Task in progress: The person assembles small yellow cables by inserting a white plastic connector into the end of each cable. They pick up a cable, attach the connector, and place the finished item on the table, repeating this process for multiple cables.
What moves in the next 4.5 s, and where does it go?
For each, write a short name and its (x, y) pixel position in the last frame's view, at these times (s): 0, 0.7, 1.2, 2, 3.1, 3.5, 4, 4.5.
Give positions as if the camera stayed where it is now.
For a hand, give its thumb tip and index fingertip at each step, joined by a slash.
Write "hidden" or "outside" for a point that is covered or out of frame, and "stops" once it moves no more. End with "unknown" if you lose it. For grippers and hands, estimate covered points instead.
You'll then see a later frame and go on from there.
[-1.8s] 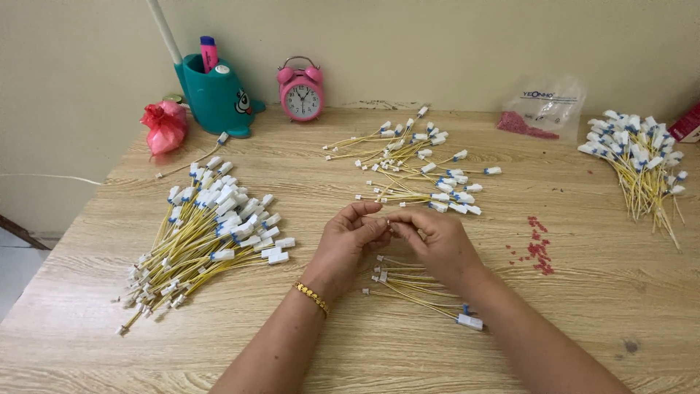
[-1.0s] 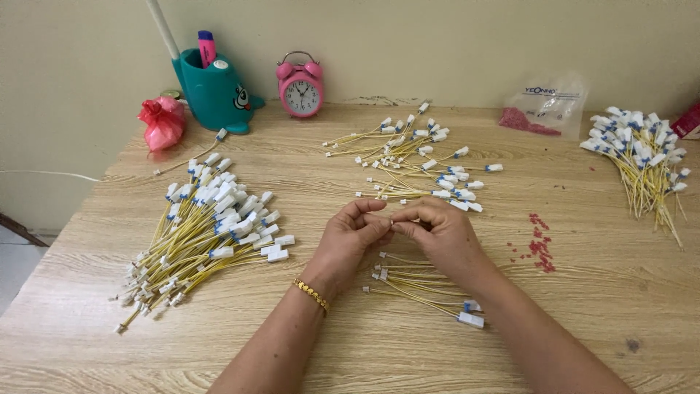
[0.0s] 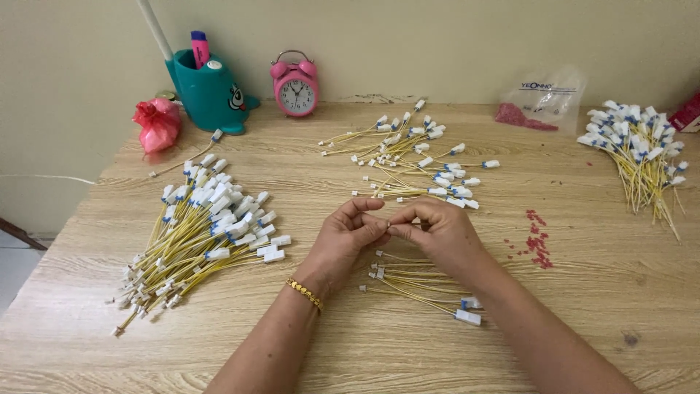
yellow cable with white connectors: (419, 227) (420, 227) (421, 261) stops
yellow cable with white connectors: hidden hidden hidden (404, 187) (420, 214) (422, 227) (422, 225) (427, 224)
left hand: (389, 224)/(383, 205) (386, 224)/(382, 205) (382, 239)/(380, 207) (370, 216)/(365, 199) (369, 218)/(368, 207) (370, 217)/(369, 207) (372, 217)/(372, 208) (373, 218)/(375, 209)
right hand: (388, 226)/(386, 220) (390, 227)/(385, 218) (401, 174)/(396, 173) (401, 184)/(411, 185) (461, 214)/(454, 200) (521, 243)/(519, 240) (502, 239)/(508, 243) (475, 217)/(466, 210)

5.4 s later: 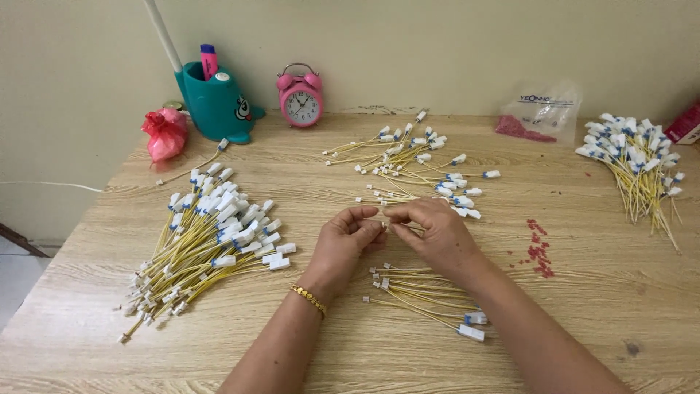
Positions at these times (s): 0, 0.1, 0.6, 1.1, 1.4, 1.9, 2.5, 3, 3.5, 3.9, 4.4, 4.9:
yellow cable with white connectors: (417, 230) (417, 230) (417, 231) (416, 233) (416, 233) (415, 233) (415, 233) (417, 236) (419, 235) (426, 240) (418, 242) (429, 251)
left hand: (377, 225)/(375, 212) (378, 225)/(375, 212) (382, 227)/(376, 212) (380, 226)/(376, 211) (381, 226)/(377, 211) (379, 226)/(377, 212) (380, 227)/(376, 210) (382, 229)/(378, 211) (385, 231)/(381, 209) (392, 240)/(389, 217) (386, 239)/(389, 226) (398, 256)/(399, 253)
right hand: (393, 225)/(384, 215) (392, 224)/(383, 214) (391, 228)/(384, 215) (391, 228)/(387, 225) (390, 228)/(386, 226) (388, 228)/(384, 225) (394, 227)/(390, 225) (390, 231)/(386, 230) (395, 237)/(392, 231) (412, 234)/(406, 234) (435, 198)/(432, 194) (421, 198)/(418, 196)

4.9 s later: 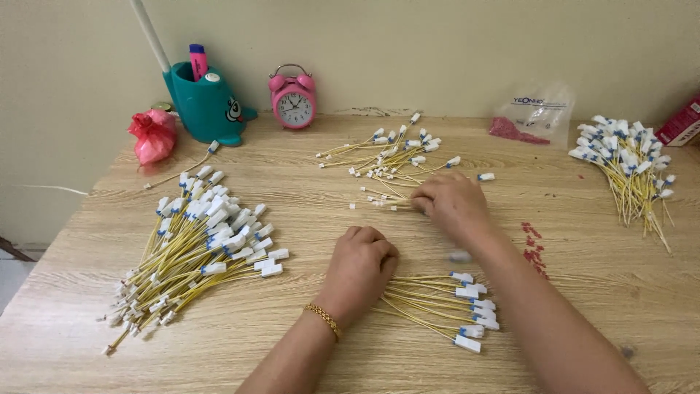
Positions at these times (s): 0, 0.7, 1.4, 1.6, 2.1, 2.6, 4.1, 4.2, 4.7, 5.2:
yellow cable with white connectors: (402, 205) (425, 224) (420, 228) (420, 229) (421, 228) (424, 231) (423, 235) stops
left hand: (393, 260)/(394, 257) (368, 227)/(373, 215) (376, 229)/(377, 226) (375, 229)/(376, 227) (377, 232)/(377, 228) (378, 231)/(379, 226) (381, 232)/(376, 218) stops
right hand: (416, 202)/(413, 200) (449, 225)/(441, 223) (520, 196)/(515, 193) (518, 250)/(515, 251) (499, 251)/(510, 260) (436, 239)/(426, 236) (391, 237)/(379, 218) (391, 233)/(380, 215) (388, 235)/(381, 224) (389, 234)/(381, 228)

